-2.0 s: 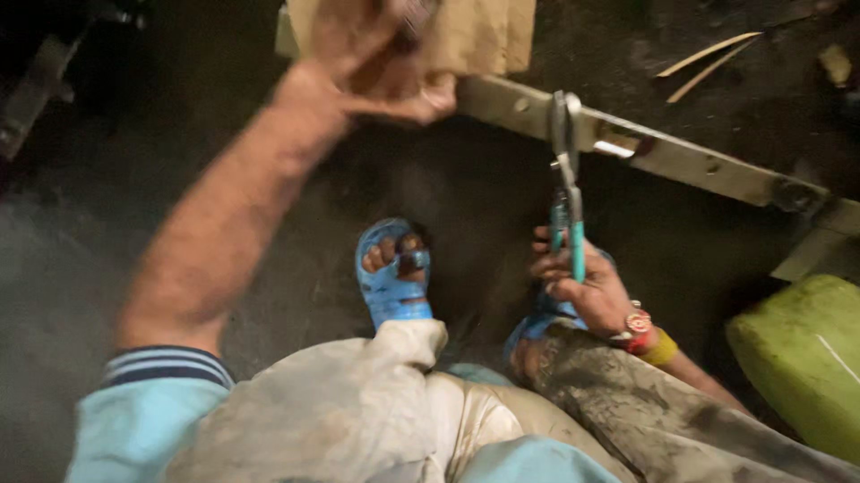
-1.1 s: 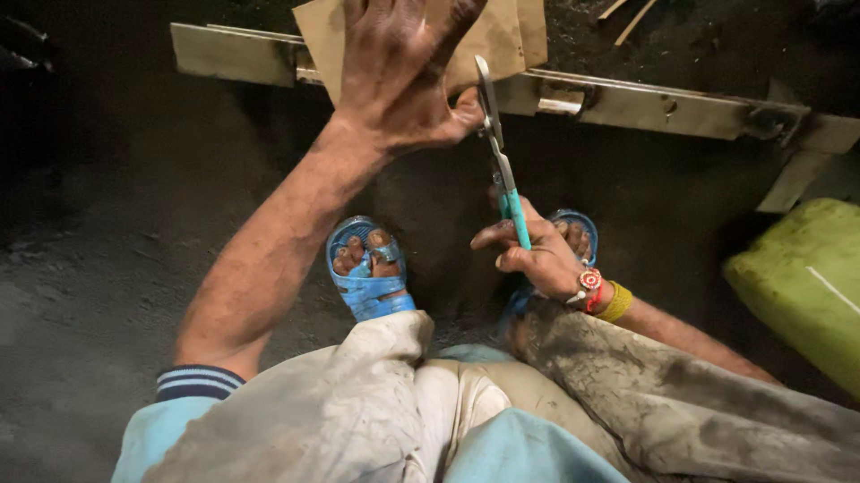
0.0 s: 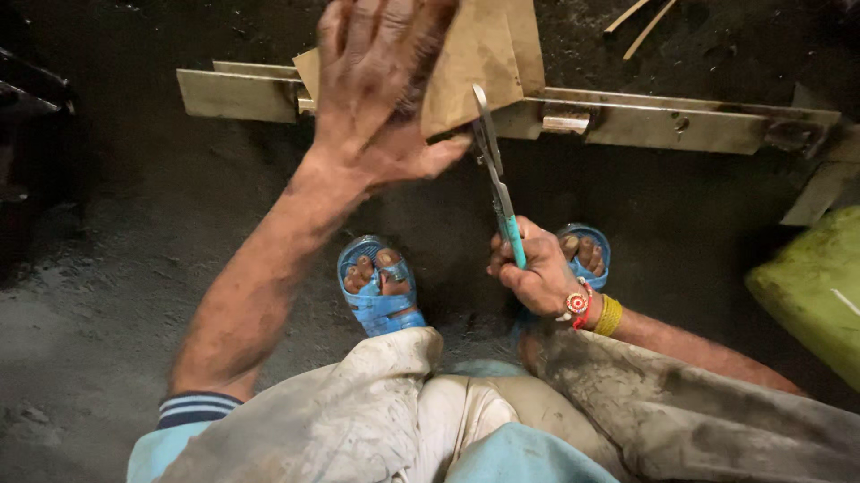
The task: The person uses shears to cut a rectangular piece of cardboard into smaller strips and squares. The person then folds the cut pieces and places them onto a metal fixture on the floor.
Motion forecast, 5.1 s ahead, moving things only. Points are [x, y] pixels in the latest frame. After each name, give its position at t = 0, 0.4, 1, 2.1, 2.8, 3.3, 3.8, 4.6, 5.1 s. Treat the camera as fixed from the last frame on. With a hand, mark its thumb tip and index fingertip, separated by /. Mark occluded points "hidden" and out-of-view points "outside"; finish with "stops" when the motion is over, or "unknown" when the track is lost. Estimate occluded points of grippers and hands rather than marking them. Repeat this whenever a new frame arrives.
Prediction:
stack of brown cardboard sheets: [450, 60] [461, 76] [455, 98] [403, 38] [439, 43] [443, 51] [453, 57] [465, 78] [468, 109]
left hand: [460, 131]/outside [444, 149]/[428, 8] [449, 171]/[426, 42] [431, 110]/outside [445, 111]/outside [449, 119]/outside [448, 129]/[400, 1] [473, 165]/[419, 15] [483, 199]/[437, 66]
right hand: [508, 274]/[502, 269] [502, 270]/[499, 257] [506, 268]/[508, 261] [524, 286]/[519, 273] [510, 278]/[492, 268] [507, 285]/[485, 270] [514, 272]/[504, 267] [504, 266]/[499, 266] [510, 268]/[511, 271]

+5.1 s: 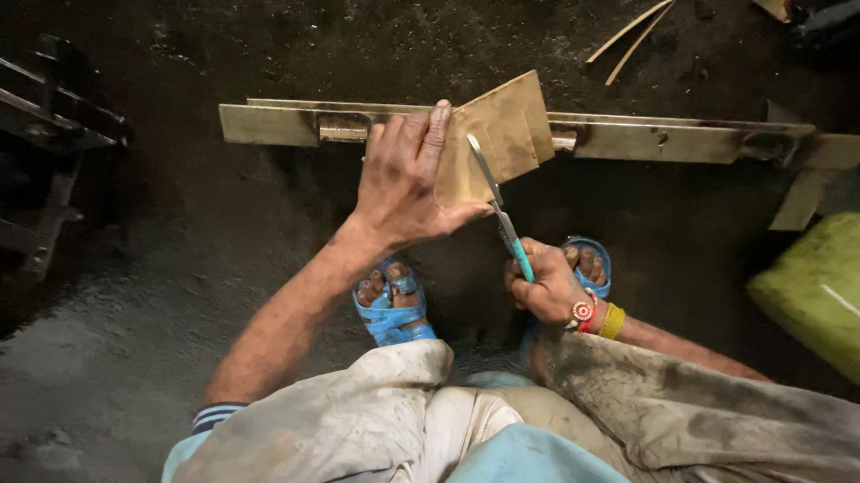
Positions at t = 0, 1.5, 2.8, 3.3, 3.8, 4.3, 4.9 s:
teal-handled shears: [501, 215] [597, 267] stops
stack of brown cardboard sheets: [470, 141] outside stops
small folded cardboard piece: hidden [548, 138] [547, 204] [541, 223] [523, 220] [498, 212] [532, 207]
right hand: [514, 284]/[515, 288] [570, 157]/[621, 55] [555, 209]/[563, 176] [557, 210]/[559, 181] [528, 237]/[536, 202] [496, 261]/[508, 208] [582, 203]/[560, 165]

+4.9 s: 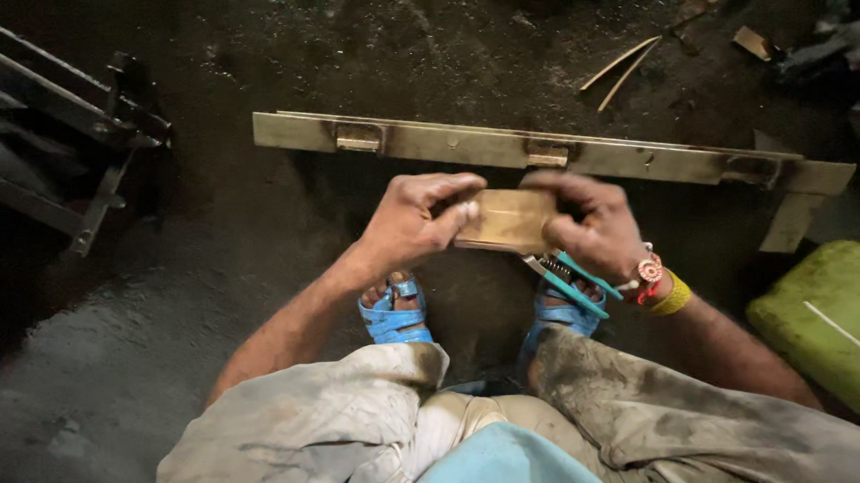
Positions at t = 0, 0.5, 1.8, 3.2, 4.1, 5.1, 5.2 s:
small folded cardboard piece: [505, 220] [524, 180] [527, 210] [487, 216] [367, 168] [362, 132] [360, 128]
left hand: [475, 207]/[481, 174] [478, 203]/[476, 192] [486, 233]/[491, 229] [465, 243]/[472, 203] [351, 217]/[318, 165] [349, 127]/[347, 131] [347, 127]/[343, 136]
right hand: [552, 219]/[534, 184] [519, 224]/[518, 196] [509, 239]/[507, 233] [473, 248]/[475, 221] [379, 197]/[367, 189] [386, 168]/[371, 104] [369, 157]/[353, 86]

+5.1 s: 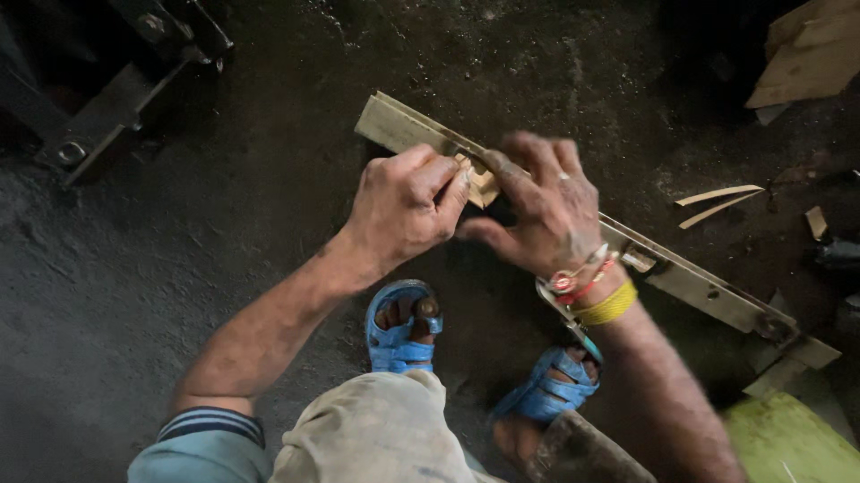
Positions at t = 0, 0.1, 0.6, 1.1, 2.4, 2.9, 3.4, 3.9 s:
small folded cardboard piece: [477, 184] [478, 180] [468, 182] [465, 183] [459, 203] [464, 199] [475, 190] [482, 182]
long metal fixture: [607, 241] [607, 241] [606, 241] [618, 236] [619, 248] [603, 241] [589, 231] [592, 233]
left hand: [466, 173]/[458, 172] [464, 170]/[452, 176] [464, 171]/[453, 169] [474, 198]/[443, 183] [456, 184]/[426, 172] [462, 190]/[428, 174] [442, 195]/[431, 158] [453, 183]/[411, 175]
right hand: [475, 227]/[494, 155] [475, 217]/[489, 129] [489, 178]/[459, 94] [490, 179]/[469, 85] [481, 193]/[456, 99] [480, 195]/[464, 97] [499, 232]/[468, 108] [513, 212]/[476, 110]

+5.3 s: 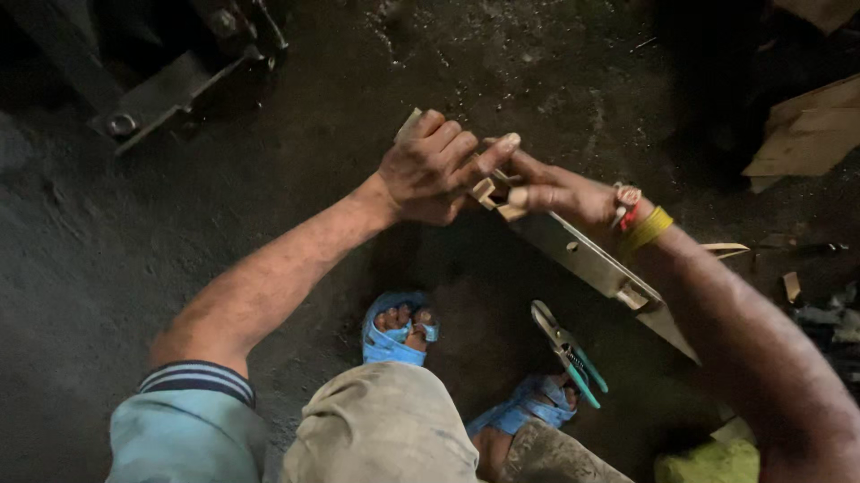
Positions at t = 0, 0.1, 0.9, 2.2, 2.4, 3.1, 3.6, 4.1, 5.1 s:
small folded cardboard piece: [494, 199] [495, 202] [492, 203] [497, 210] [492, 205] [495, 291] outside [574, 455] [565, 374]
long metal fixture: [598, 268] [599, 270] [606, 281] [596, 280] [594, 282] [613, 299] stops
left hand: [480, 179]/[513, 137] [478, 178]/[513, 138] [480, 183]/[504, 149] [465, 193]/[467, 197] [468, 204]/[475, 192] [474, 257]/[497, 225] [562, 481]/[591, 437] [580, 426]/[576, 418] [569, 333]/[574, 349]
right hand: [514, 201]/[486, 151] [497, 193]/[475, 158] [514, 228]/[500, 176] [514, 230]/[487, 178] [492, 227]/[476, 171] [555, 296]/[557, 282] outside/[700, 461] [645, 445]/[599, 414] [607, 372]/[586, 361]

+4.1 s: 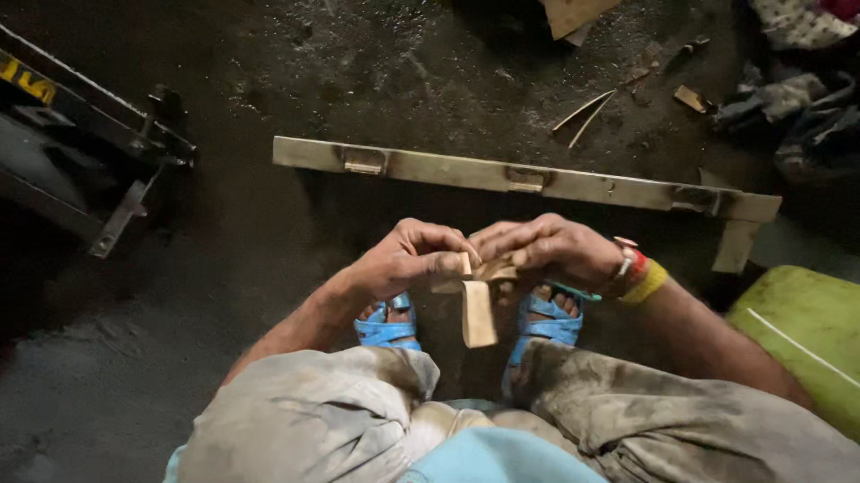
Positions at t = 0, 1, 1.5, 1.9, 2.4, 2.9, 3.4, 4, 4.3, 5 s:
small folded cardboard piece: [478, 298] [462, 246] [461, 254] [462, 267] [453, 227] [452, 239] [365, 185] [349, 162] [351, 157] [383, 186]
long metal fixture: [527, 181] [527, 181] [527, 181] [527, 181] [527, 181] [527, 181] [527, 181] [527, 181] [527, 181] [549, 188]
left hand: [458, 269]/[466, 269] [428, 208]/[452, 221] [437, 212]/[444, 235] [462, 217]/[466, 233] [449, 235]/[449, 208] [448, 258]/[439, 228] [355, 208]/[344, 186] [341, 173]/[323, 153] [341, 175]/[325, 153] [367, 165]/[365, 158]
right hand: [525, 251]/[491, 256] [499, 224]/[484, 227] [492, 223]/[474, 235] [473, 262]/[472, 256] [454, 250]/[464, 228] [450, 249]/[454, 222] [391, 199]/[384, 181] [367, 180]/[362, 166] [368, 182]/[362, 170] [437, 188]/[431, 156]

